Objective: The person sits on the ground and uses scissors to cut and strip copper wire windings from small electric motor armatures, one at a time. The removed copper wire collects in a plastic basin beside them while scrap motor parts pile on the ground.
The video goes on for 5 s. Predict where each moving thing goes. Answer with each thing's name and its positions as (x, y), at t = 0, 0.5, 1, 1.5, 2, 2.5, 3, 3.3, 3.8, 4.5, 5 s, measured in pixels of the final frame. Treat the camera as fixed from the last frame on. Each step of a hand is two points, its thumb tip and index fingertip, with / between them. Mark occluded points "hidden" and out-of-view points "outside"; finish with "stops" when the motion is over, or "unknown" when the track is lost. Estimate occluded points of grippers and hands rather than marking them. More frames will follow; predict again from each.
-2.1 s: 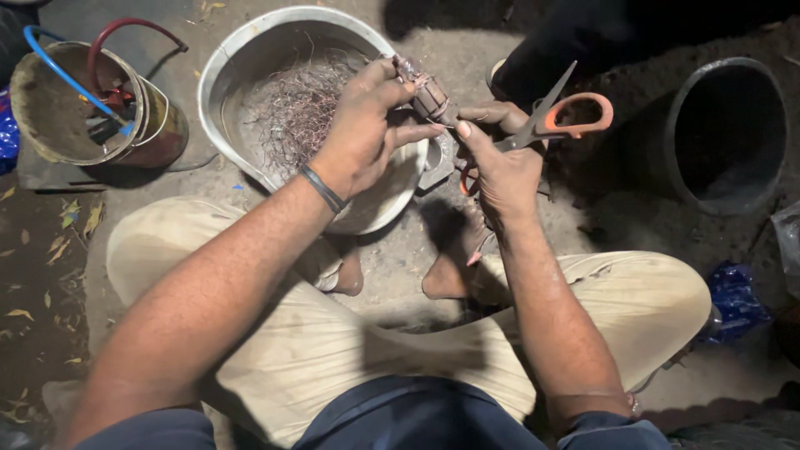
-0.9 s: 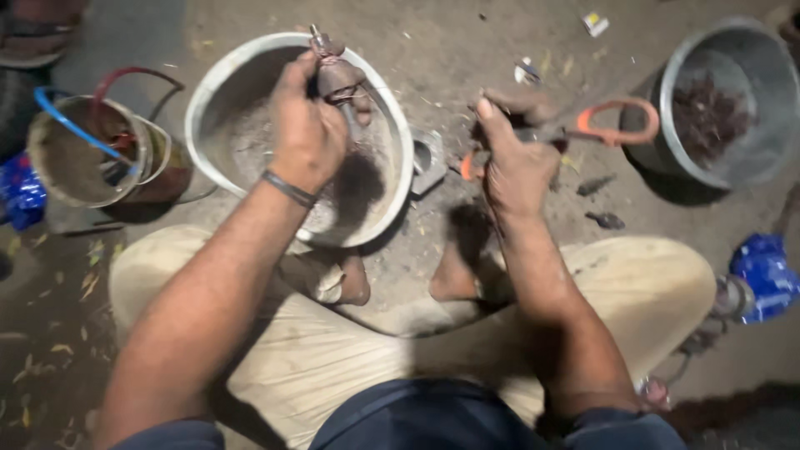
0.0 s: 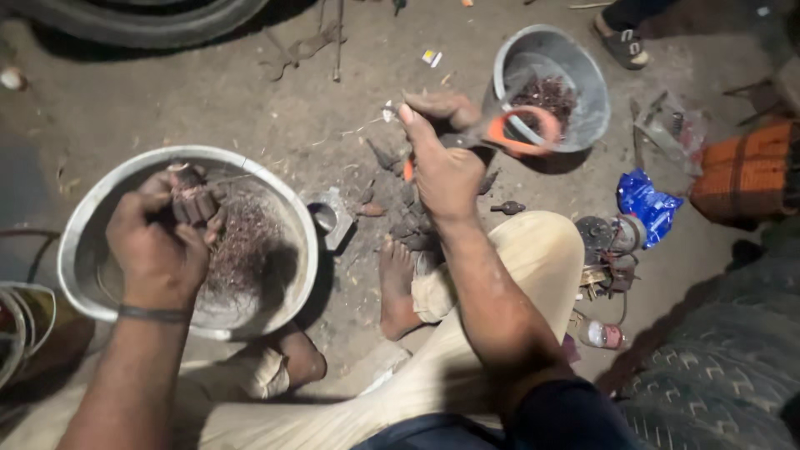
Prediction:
orange-handled scissors: (481, 135) (316, 201) (306, 188) (290, 221) (352, 134) (346, 154) (377, 137) (303, 203) (368, 155) (372, 163) (398, 147)
small copper-wound motor armature: (191, 200) (256, 199) (234, 203) (194, 171) (225, 202) (162, 204) (217, 179) (213, 171) (242, 170) (247, 185) (260, 201)
left hand: (158, 180)/(182, 171) (267, 202)/(264, 192) (214, 181)/(225, 179) (219, 171)/(192, 154) (225, 194)/(223, 178) (138, 193)/(152, 192) (246, 178)/(215, 163) (243, 169)/(212, 156) (266, 172)/(238, 153) (219, 173)/(242, 170) (223, 174)/(266, 182)
right hand: (398, 118)/(406, 112) (312, 193)/(308, 175) (286, 207)/(290, 196) (279, 215)/(287, 211) (324, 144)/(323, 151) (322, 153)/(327, 156) (345, 153)/(348, 151) (293, 214)/(294, 202) (314, 179)/(328, 176) (320, 188)/(334, 183) (367, 123)/(369, 131)

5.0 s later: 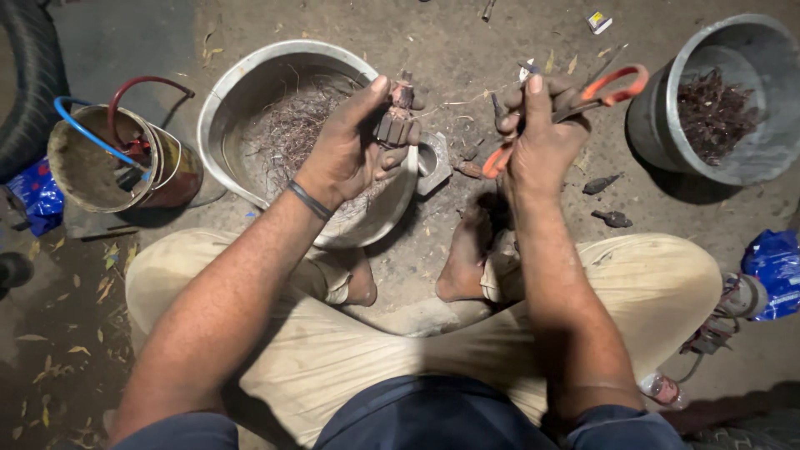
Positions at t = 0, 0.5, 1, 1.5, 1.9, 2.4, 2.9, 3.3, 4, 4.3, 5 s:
orange-handled scissors: (560, 112) (492, 108) (448, 127) (447, 131) (466, 130) (582, 99) (481, 112) (467, 129) (457, 145) (473, 142) (538, 144)
small copper-wound motor armature: (398, 122) (400, 136) (394, 128) (390, 118) (386, 104) (374, 111) (406, 121) (395, 105) (312, 98) (330, 98) (394, 110)
left hand: (375, 83)/(410, 105) (401, 99)/(420, 123) (389, 91)/(414, 118) (382, 87)/(403, 94) (380, 89)/(385, 80) (372, 76)/(388, 78) (429, 132)/(422, 117) (412, 117)/(403, 99) (302, 110)/(299, 101) (337, 108)/(330, 100) (399, 136)/(414, 73)
right hand: (538, 74)/(534, 84) (444, 119)/(456, 122) (427, 140)/(431, 130) (420, 137)/(429, 132) (425, 135)/(428, 131) (548, 71)/(550, 79) (454, 108)/(448, 113) (454, 106)/(426, 105) (439, 124)/(430, 117) (454, 113)/(441, 113) (458, 124)/(461, 113)

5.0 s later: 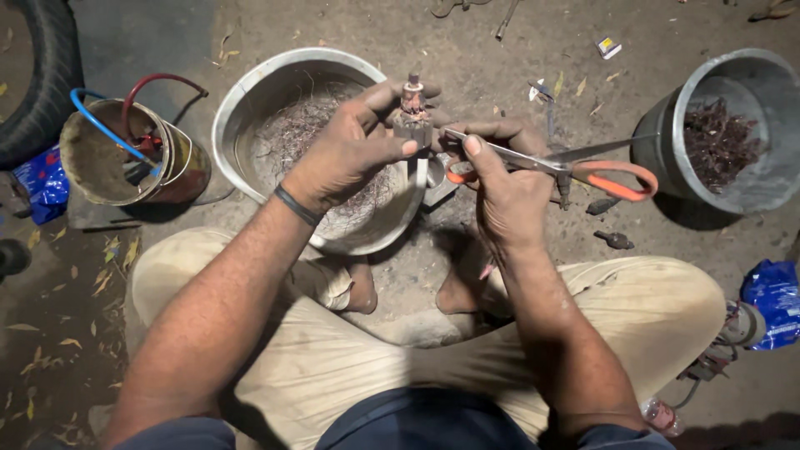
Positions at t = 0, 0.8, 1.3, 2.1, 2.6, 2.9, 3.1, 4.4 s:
orange-handled scissors: (550, 164) (546, 168) (545, 167) (524, 154) (503, 145) (480, 157) (470, 162) (499, 151)
small copper-wound motor armature: (412, 122) (425, 134) (427, 138) (420, 143) (418, 132) (421, 134) (416, 130) (400, 142)
left hand: (416, 147)/(433, 88) (433, 164)/(437, 105) (439, 174)/(434, 117) (441, 171)/(432, 121) (441, 163)/(431, 118) (437, 132)/(436, 126) (433, 123)/(433, 122) (387, 102)/(414, 122)
right hand: (473, 140)/(477, 129) (470, 147)/(472, 139) (474, 147)/(477, 142) (469, 145)/(464, 147) (462, 127)/(452, 135) (460, 126)/(444, 130) (454, 118)/(434, 123) (452, 150)/(432, 147)

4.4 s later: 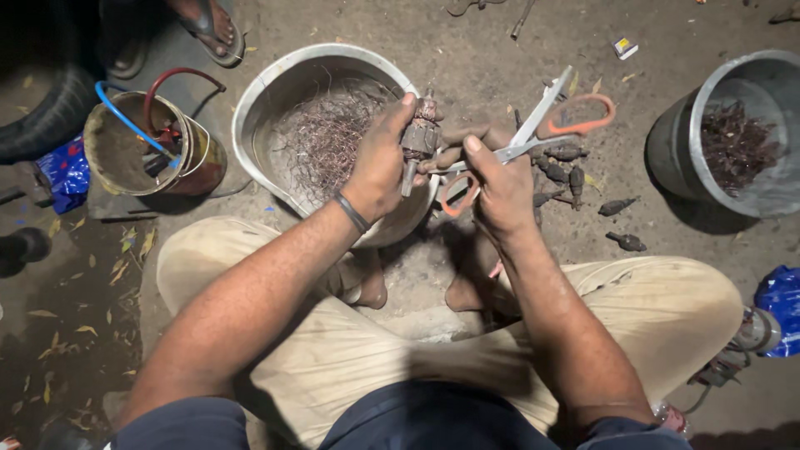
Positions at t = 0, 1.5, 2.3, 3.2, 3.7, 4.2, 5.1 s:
orange-handled scissors: (519, 146) (540, 143) (562, 160) (538, 171) (494, 183) (486, 144) (470, 156)
small copper-wound motor armature: (420, 136) (436, 161) (441, 125) (436, 122) (437, 110) (422, 104) (413, 83)
left hand: (409, 96)/(434, 116) (428, 116)/(458, 139) (451, 153)/(451, 91) (449, 150)/(439, 84) (449, 132)/(445, 81) (439, 117)/(437, 78) (442, 91)/(429, 55)
right hand: (472, 144)/(451, 142) (505, 117)/(504, 115) (492, 138)/(497, 131) (478, 135)/(476, 123) (461, 129)/(463, 111) (459, 131)/(446, 97) (440, 134)/(451, 134)

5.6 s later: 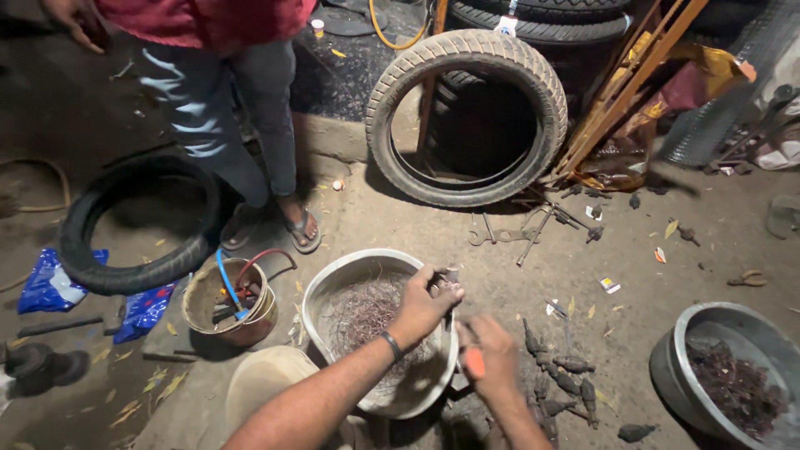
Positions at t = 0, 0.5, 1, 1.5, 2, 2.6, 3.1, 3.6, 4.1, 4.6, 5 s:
orange-handled scissors: (474, 359) (535, 342) (511, 336) (518, 337) (608, 326) (568, 311) (516, 337) (494, 347) (482, 348) (563, 327) (542, 339)
small copper-wound motor armature: (442, 283) (455, 299) (423, 278) (399, 253) (427, 261) (406, 258) (454, 287) (453, 287) (455, 287) (447, 283) (405, 271)
left hand: (465, 290)/(455, 270) (472, 309)/(471, 296) (417, 251)/(439, 256) (393, 219)/(400, 223) (441, 251)/(443, 251) (418, 243)/(413, 233) (469, 289)/(463, 276) (469, 292)/(458, 277) (477, 285)/(469, 276) (449, 244)/(460, 252) (442, 249)/(414, 239)
right hand: (459, 328)/(462, 323) (502, 309)/(503, 313) (473, 313)/(475, 312) (478, 321)/(486, 326) (571, 297)/(566, 299) (557, 295)/(573, 289) (479, 323)/(485, 311) (469, 326)/(469, 323) (467, 321)/(473, 314) (528, 303)/(525, 304) (491, 313)/(497, 320)

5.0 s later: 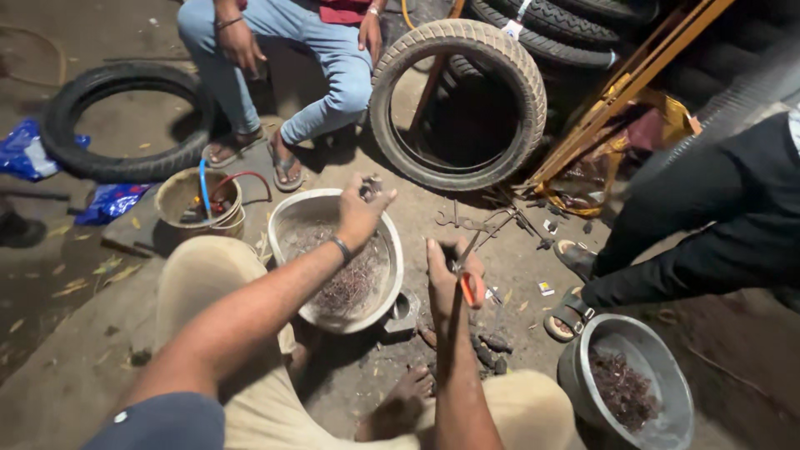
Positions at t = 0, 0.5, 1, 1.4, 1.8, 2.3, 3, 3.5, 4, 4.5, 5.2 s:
orange-handled scissors: (464, 273) (430, 266) (474, 238) (470, 244) (361, 263) (368, 259) (376, 295) (391, 248) (409, 250) (383, 259) (438, 236)
small copper-wound motor armature: (370, 191) (333, 152) (355, 190) (367, 193) (313, 202) (351, 211) (365, 215) (367, 218) (380, 221) (362, 232) (352, 220)
left hand: (404, 181)/(384, 167) (365, 125)/(345, 120) (360, 152)/(362, 164) (383, 183)/(382, 188) (326, 199)/(328, 195) (365, 213)/(360, 214) (378, 214)/(376, 213) (381, 218)/(376, 211) (391, 223)/(387, 216) (366, 219)/(375, 218) (351, 187)/(372, 218)
right hand: (429, 243)/(433, 252) (395, 234)/(398, 238) (441, 216)/(443, 217) (450, 227)/(455, 219) (355, 230)/(361, 204) (371, 239)/(394, 179) (377, 262)/(396, 212) (394, 266)/(392, 255) (392, 251)/(392, 248) (375, 258)/(377, 252) (410, 242)/(408, 237)

